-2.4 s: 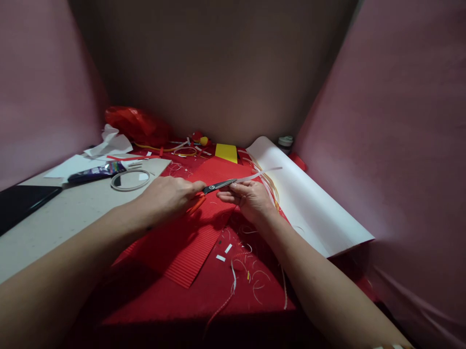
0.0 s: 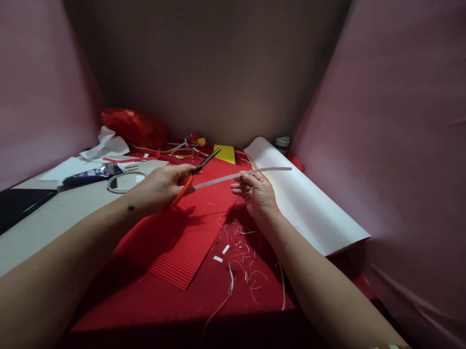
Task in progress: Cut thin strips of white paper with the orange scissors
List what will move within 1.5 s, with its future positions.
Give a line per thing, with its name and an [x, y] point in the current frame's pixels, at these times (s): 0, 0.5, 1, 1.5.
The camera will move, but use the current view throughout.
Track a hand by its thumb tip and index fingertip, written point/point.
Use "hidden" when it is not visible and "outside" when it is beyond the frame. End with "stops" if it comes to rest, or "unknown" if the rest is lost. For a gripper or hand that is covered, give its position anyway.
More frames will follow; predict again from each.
orange-handled scissors: [192, 175] [185, 173] [172, 167] [153, 159]
long white paper strip: [240, 174] [232, 174] [229, 169] [236, 165]
left hand: [195, 189]/[198, 180] [188, 186]/[191, 180] [180, 180]/[184, 169] [162, 174]/[170, 164]
right hand: [242, 175]/[243, 175] [256, 171]/[256, 169] [265, 166]/[263, 165] [284, 164]/[283, 160]

